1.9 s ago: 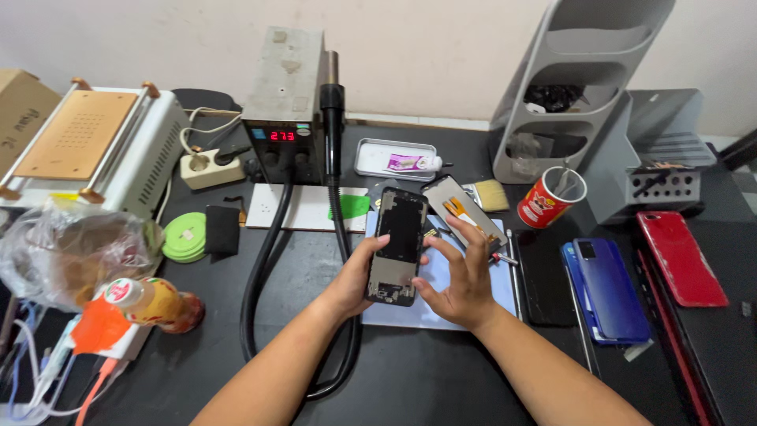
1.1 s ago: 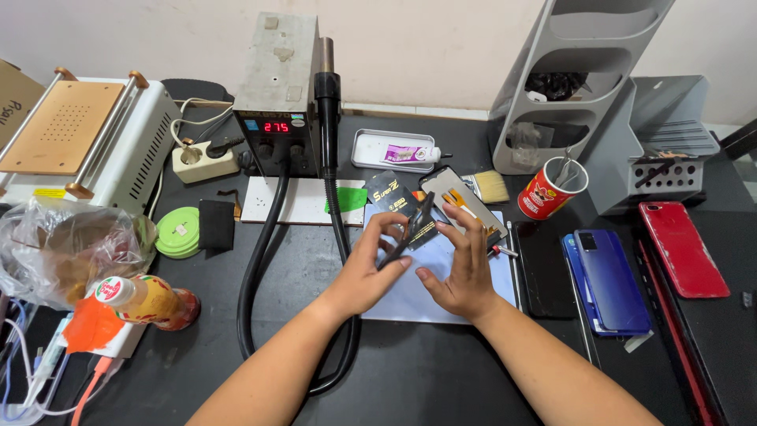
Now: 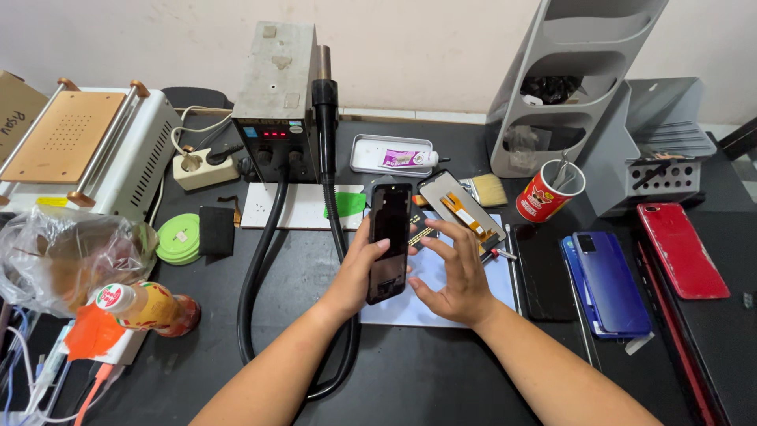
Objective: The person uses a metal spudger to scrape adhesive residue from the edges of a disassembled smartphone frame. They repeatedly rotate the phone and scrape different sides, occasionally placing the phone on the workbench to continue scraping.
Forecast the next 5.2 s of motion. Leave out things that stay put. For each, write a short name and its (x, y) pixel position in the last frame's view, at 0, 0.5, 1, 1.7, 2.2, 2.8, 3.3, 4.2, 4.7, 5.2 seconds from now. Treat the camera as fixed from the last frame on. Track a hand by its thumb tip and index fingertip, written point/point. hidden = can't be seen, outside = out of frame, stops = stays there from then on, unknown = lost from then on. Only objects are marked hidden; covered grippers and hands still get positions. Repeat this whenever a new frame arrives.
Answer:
disassembled black smartphone frame: (389, 243) (371, 248) (356, 240) (355, 242) (355, 244) (358, 235) (364, 229) (365, 231) (364, 232) (368, 237)
silver display panel with orange flex cable: (460, 209) (460, 209) (460, 209) (454, 212) (449, 212) (443, 219) stops
silver metal spudger: (506, 254) (506, 254) (506, 254) (506, 254) (506, 254) (506, 254) (506, 254) (476, 251) (477, 250) (454, 213)
small black screwdriver with red cap: (488, 257) (488, 257) (488, 257) (488, 257) (488, 257) (475, 268) (462, 279) (450, 278) stops
left hand: (384, 241)/(394, 210) (333, 212)/(396, 209) (312, 208)/(376, 196) (316, 209)/(378, 203) (318, 209)/(380, 204) (324, 211)/(373, 201) (336, 209)/(384, 203) (339, 209)/(386, 204) stops
right hand: (411, 277)/(425, 239) (407, 279)/(419, 239) (398, 295)/(405, 261) (452, 245)/(480, 199) (461, 243)/(464, 195) (419, 262)/(425, 226) (490, 256)/(493, 240) (479, 259)/(488, 252) (492, 253)/(492, 252) (458, 233)/(453, 228)

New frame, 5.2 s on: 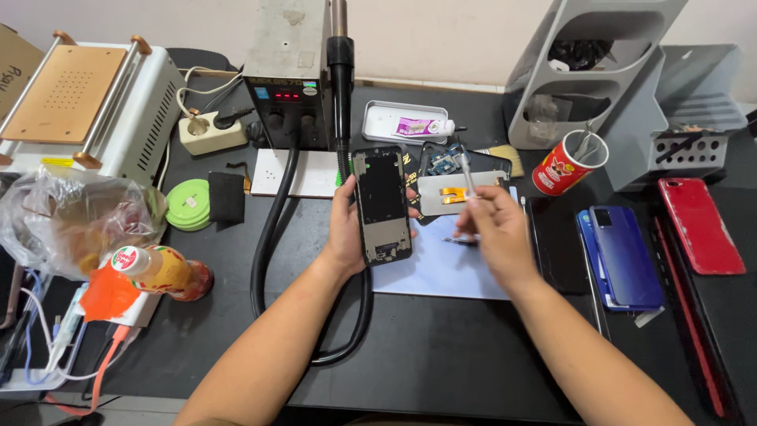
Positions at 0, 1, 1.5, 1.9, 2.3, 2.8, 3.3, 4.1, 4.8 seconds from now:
disassembled black smartphone frame: (382, 206) (385, 217) (392, 227) (404, 240) (406, 246) (406, 250) (407, 253) (405, 259) (406, 262)
silver metal spudger: (470, 185) (456, 188) (477, 187) (480, 192) (475, 196) (473, 194) (480, 195) (480, 194) (486, 196)
left hand: (350, 175)/(404, 177) (358, 177)/(413, 184) (365, 183)/(425, 197) (384, 189)/(441, 220) (392, 195)/(442, 228) (397, 199)/(443, 232) (403, 201)/(445, 234) (404, 206)/(446, 243) (404, 208)/(443, 251)
right hand: (473, 204)/(468, 199) (455, 224)/(442, 217) (463, 215)/(462, 202) (459, 216)/(469, 208) (451, 226)/(459, 221) (448, 223)/(455, 218) (443, 224)/(449, 219) stops

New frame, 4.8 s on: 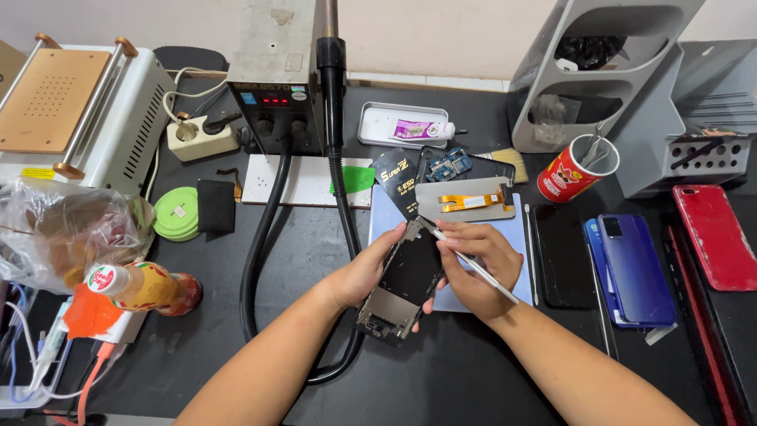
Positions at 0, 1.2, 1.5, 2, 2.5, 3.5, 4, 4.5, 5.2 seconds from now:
left hand: (401, 223)/(443, 269) (401, 223)/(444, 267) (400, 223)/(443, 269) (404, 225)/(444, 268) (400, 225)/(445, 265) (419, 241)/(438, 293) (412, 236)/(440, 285) (416, 238)/(435, 288) (419, 241)/(438, 291)
right hand: (441, 244)/(451, 242) (445, 246)/(453, 245) (445, 246)/(455, 245) (441, 245)/(450, 244) (457, 241)/(458, 237) (437, 240)/(467, 259) (453, 232)/(474, 250) (434, 243)/(449, 254) (437, 240)/(452, 252)

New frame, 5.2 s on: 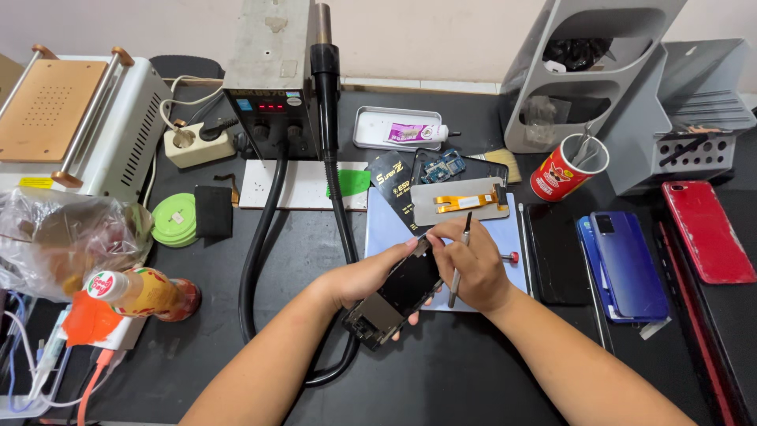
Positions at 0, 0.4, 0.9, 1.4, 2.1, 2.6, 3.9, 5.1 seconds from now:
disassembled black smartphone frame: (395, 292) (395, 293) (396, 291) (397, 292) (398, 291) (397, 289) (400, 270) (397, 277)
silver metal spudger: (460, 260) (463, 261) (462, 266) (467, 258) (468, 262) stops
left hand: (415, 239)/(435, 288) (414, 238)/(434, 289) (412, 238)/(435, 283) (414, 238)/(435, 290) (411, 236)/(435, 282) (409, 236)/(434, 278) (392, 214)/(440, 255) (398, 222)/(440, 260)
right hand: (432, 238)/(447, 249) (433, 237)/(453, 257) (440, 247)/(454, 260) (432, 240)/(462, 251) (434, 236)/(458, 241) (434, 236)/(463, 247) (446, 236)/(455, 228) (438, 243)/(446, 236)

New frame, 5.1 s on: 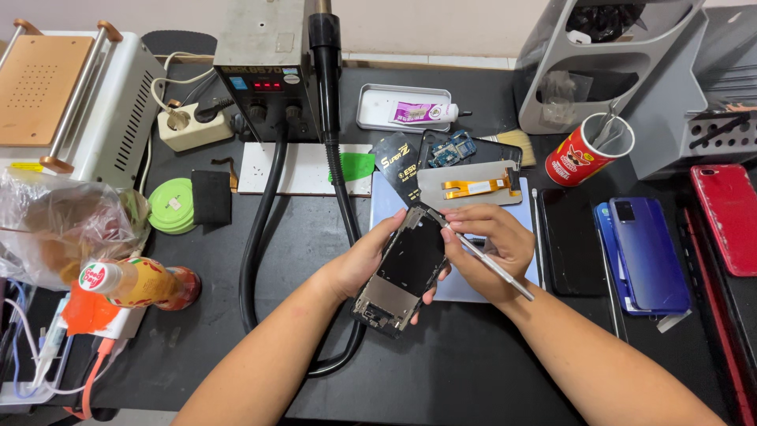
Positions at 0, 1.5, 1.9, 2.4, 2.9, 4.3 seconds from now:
disassembled black smartphone frame: (402, 270) (401, 274) (399, 275) (399, 279) (405, 276) (401, 249)
silver metal spudger: (484, 257) (490, 259) (491, 260) (495, 259) (510, 265) (495, 251)
left hand: (403, 211)/(448, 252) (403, 214)/(446, 263) (402, 214)/(444, 265) (402, 216)/(444, 269) (404, 217)/(448, 268) (377, 188)/(443, 229)
right hand: (446, 234)/(454, 227) (446, 234)/(452, 228) (447, 232)/(454, 229) (444, 233)/(451, 228) (476, 228)/(469, 218) (474, 227)/(481, 232)

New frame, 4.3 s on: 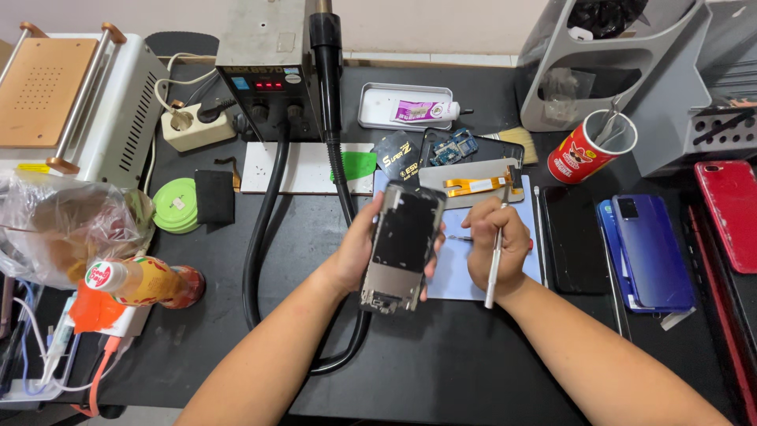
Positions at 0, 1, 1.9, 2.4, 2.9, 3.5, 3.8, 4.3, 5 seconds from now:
disassembled black smartphone frame: (403, 247) (402, 243) (412, 258) (387, 230) (380, 226) (381, 226) (405, 271) (445, 222) (369, 227)
silver metal spudger: (497, 248) (502, 254) (502, 242) (483, 238) (464, 225) (497, 193) (507, 189) (524, 182) (460, 192)
left hand: (379, 187)/(444, 227) (373, 192)/(434, 214) (397, 207)/(446, 228) (344, 183)/(413, 191) (333, 182)/(399, 185) (342, 174)/(415, 186) (420, 222)/(443, 261) (395, 206)/(440, 221) (332, 208)/(367, 183)
right hand: (476, 225)/(483, 229) (480, 219)/(467, 222) (460, 212)/(479, 224) (463, 215)/(459, 209) (464, 213)/(485, 164) (486, 208)/(479, 192) (440, 237)/(437, 217) (521, 196)/(499, 192) (458, 212)/(451, 202)

